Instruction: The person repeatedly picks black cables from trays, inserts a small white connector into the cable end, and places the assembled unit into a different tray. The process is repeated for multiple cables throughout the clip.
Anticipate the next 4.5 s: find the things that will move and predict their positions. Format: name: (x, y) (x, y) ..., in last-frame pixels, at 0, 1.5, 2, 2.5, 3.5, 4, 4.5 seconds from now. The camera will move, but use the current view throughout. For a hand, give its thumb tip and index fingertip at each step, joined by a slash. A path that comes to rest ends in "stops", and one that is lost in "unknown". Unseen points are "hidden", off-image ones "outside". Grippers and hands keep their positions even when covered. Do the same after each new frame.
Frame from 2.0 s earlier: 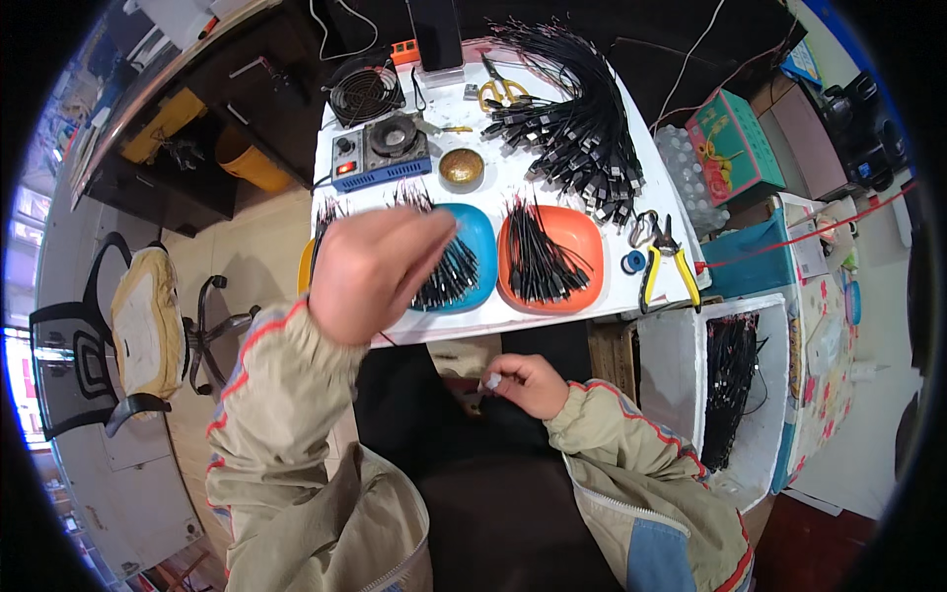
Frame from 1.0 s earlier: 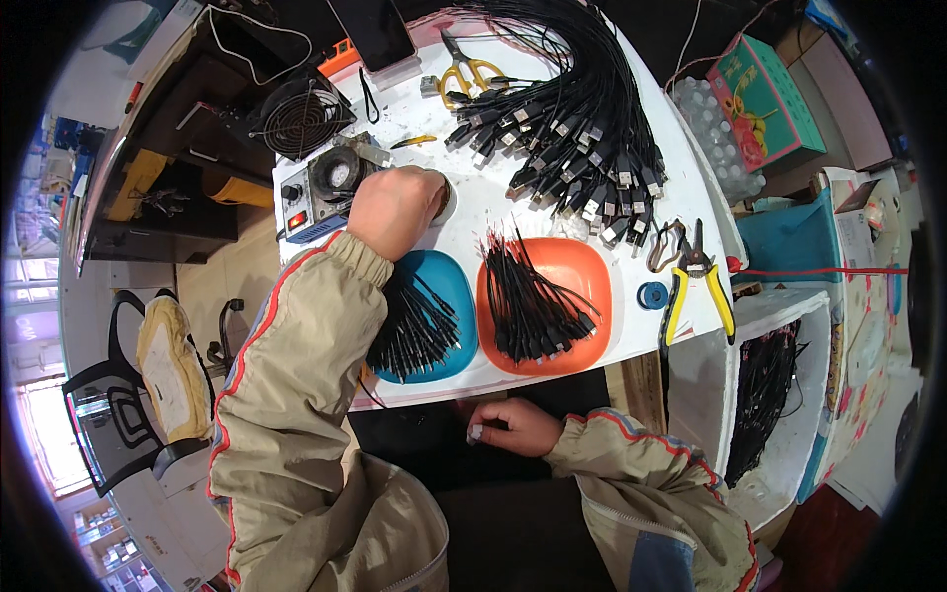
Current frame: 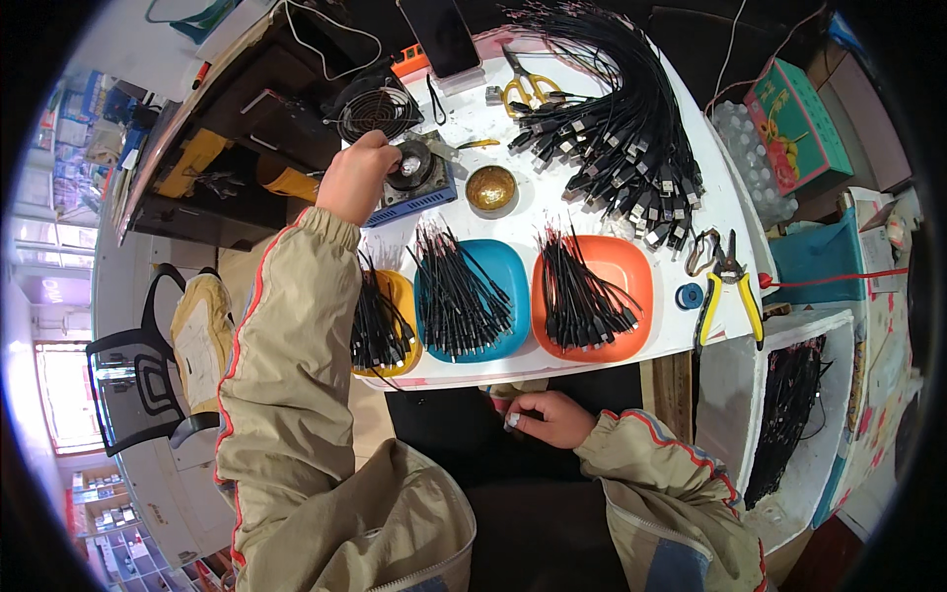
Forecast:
black multi-head cable bundle: (388, 382) (581, 487) hidden hidden hidden hidden hidden
short black cable: hidden hidden hidden hidden (381, 328) (472, 420) (479, 418)
short black cable: hidden hidden hidden hidden (474, 377) (472, 442) (482, 443)
left hand: (391, 166)/(394, 159) (526, 504)/(539, 429) (474, 381)/(483, 360) (384, 282)/(366, 284) (374, 329)/(389, 322) (448, 401)/(470, 398) (456, 400)/(477, 393)
right hand: (511, 425)/(511, 423) (586, 527)/(574, 494) (818, 398)/(821, 398) (633, 333)/(635, 318) (474, 353)/(480, 346) (488, 422)/(496, 419) (490, 421)/(503, 420)

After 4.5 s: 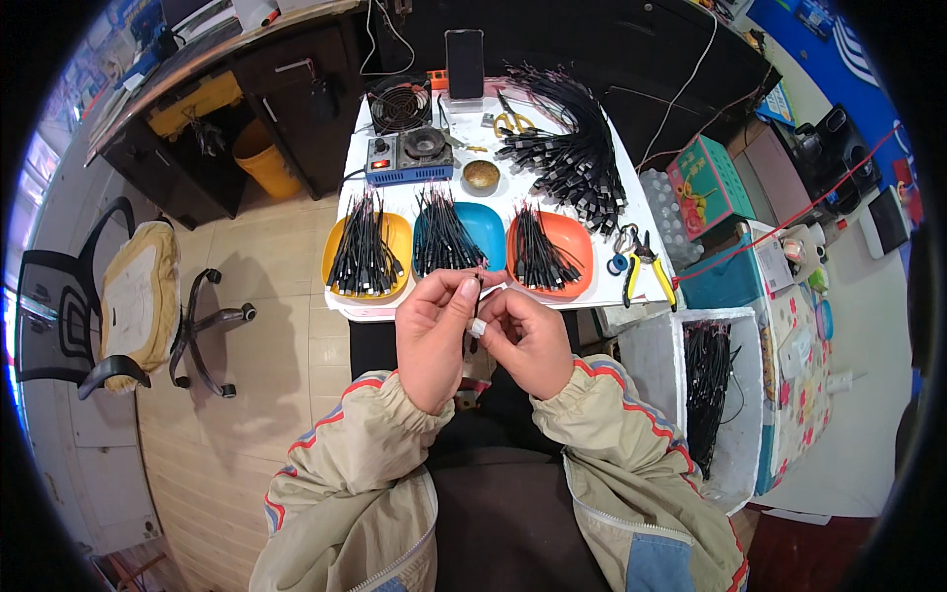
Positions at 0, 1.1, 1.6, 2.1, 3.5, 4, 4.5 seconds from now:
short black cable: (473, 314) (492, 314) (488, 316) (489, 319) (491, 323) (494, 301) (485, 262)
left hand: (465, 283)/(482, 280) (487, 303)/(495, 315) (479, 309)/(488, 321) (477, 313)/(492, 317) (482, 317)/(497, 320) (492, 301)/(500, 295) (487, 237)/(496, 238)
right hand: (477, 327)/(487, 327) (510, 304)/(509, 297) (502, 306)/(503, 297) (507, 302)/(499, 292) (507, 305)/(498, 305) (536, 268)/(532, 261) (553, 236)/(555, 231)

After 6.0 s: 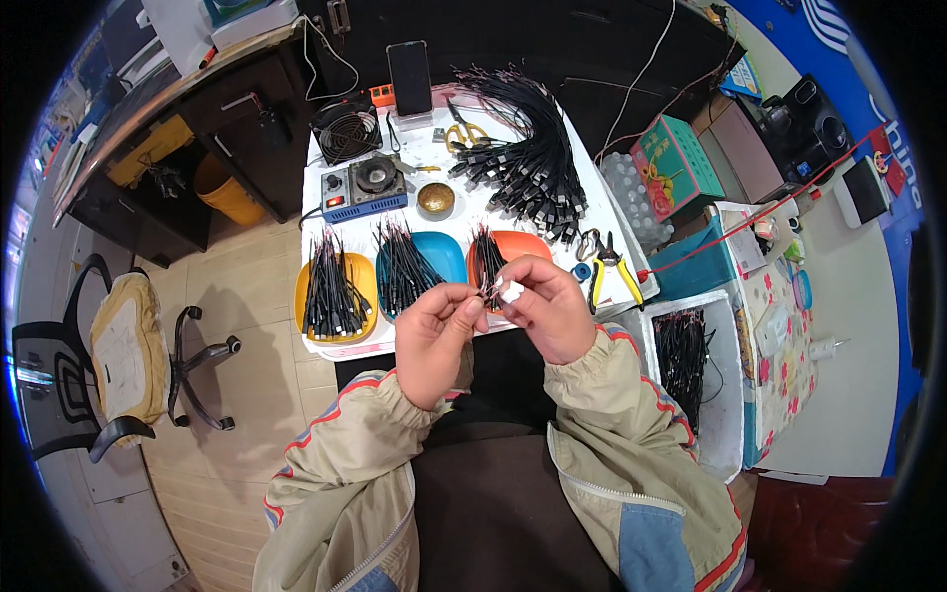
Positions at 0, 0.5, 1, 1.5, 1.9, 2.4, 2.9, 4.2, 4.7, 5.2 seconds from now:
short black cable: (484, 302) (486, 304) (493, 314) (464, 314) (439, 309) (440, 290) (450, 400) (472, 375) (477, 378) (472, 367)
long black USB cable: hidden hidden hidden hidden (533, 131) (462, 321) (457, 347) hidden hidden hidden
left hand: (473, 302)/(481, 299) (473, 299)/(490, 302) (482, 317)/(495, 313) (465, 301)/(478, 304) (439, 296)/(450, 297) (427, 264)/(441, 260) (445, 372)/(458, 372) (463, 376)/(478, 378) (469, 385)/(481, 377) (462, 375)/(475, 370)
right hand: (508, 294)/(501, 282) (508, 293)/(498, 285) (506, 304)/(499, 296) (510, 232)/(502, 235) (522, 145)/(532, 147) (510, 380)/(515, 371) (484, 333)/(476, 322) (490, 368)/(480, 357) (489, 367)/(473, 353) (488, 351)/(459, 349)

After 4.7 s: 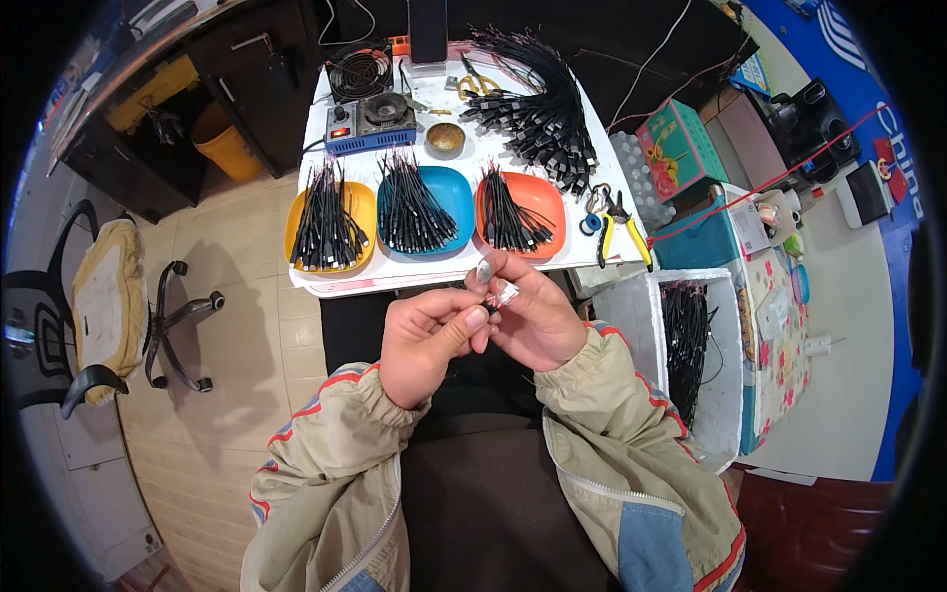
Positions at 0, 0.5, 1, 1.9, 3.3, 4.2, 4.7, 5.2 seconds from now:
short black cable: (487, 305) (481, 295) (482, 314) (476, 327) (475, 323) (455, 356) (470, 349) (470, 347)
left hand: (477, 314)/(491, 307) (470, 301)/(484, 298) (478, 317)/(488, 318) (468, 334)/(473, 334) (459, 338)/(460, 322) (435, 360)/(452, 353) (462, 355)/(472, 347) (458, 346)/(468, 341)
right hand: (503, 289)/(484, 275) (500, 276)/(466, 278) (484, 298)/(495, 309) (502, 328)/(498, 313) (496, 331)/(493, 311) (510, 309)/(506, 277) (490, 352)/(488, 340) (498, 349)/(494, 330)

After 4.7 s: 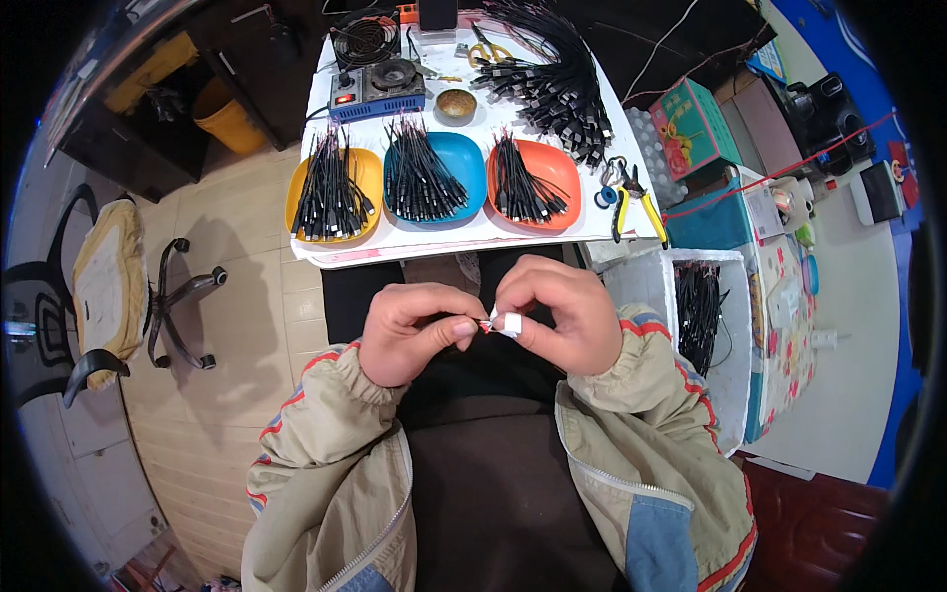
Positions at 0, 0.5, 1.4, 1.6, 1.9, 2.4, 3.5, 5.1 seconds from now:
short black cable: (482, 323) (482, 320) (487, 334) (490, 332) (488, 299) (389, 206) hidden (327, 264)
left hand: (474, 330)/(484, 321) (469, 319)/(479, 314) (477, 334)/(494, 325) (479, 338)/(491, 323) (479, 307)/(488, 293) (448, 112)/(443, 112) (445, 116)/(441, 114) (371, 86)/(372, 81)
right hand: (503, 327)/(501, 314) (512, 323)/(509, 303) (501, 337)/(505, 321) (505, 332)/(505, 315) (509, 308)/(506, 283) (515, 236)/(506, 231) (499, 249)/(487, 247) (477, 285)/(468, 283)

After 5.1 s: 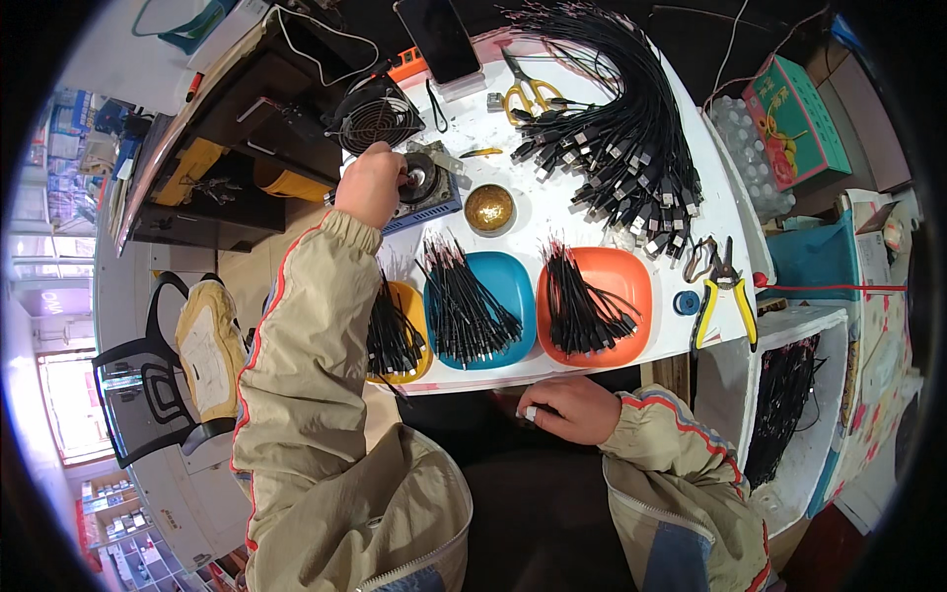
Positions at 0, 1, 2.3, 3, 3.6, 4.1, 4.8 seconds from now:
short black cable: (394, 388) (519, 473) hidden hidden hidden hidden hidden
short black cable: hidden hidden (374, 275) (387, 344) (485, 438) (497, 468) (495, 471)
short black cable: hidden hidden hidden (467, 396) (482, 465) hidden hidden
left hand: (400, 179)/(399, 172) (530, 497)/(530, 444) (386, 289)/(375, 291) (386, 348)/(397, 332) (470, 433)/(485, 421) (487, 466)/(498, 460) (490, 471)/(497, 466)
right hand: (531, 416)/(525, 410) (516, 485)/(510, 462) (511, 288)/(515, 273) (468, 375)/(473, 370) (501, 457)/(510, 445) (514, 473)/(512, 458) (507, 470)/(504, 457)

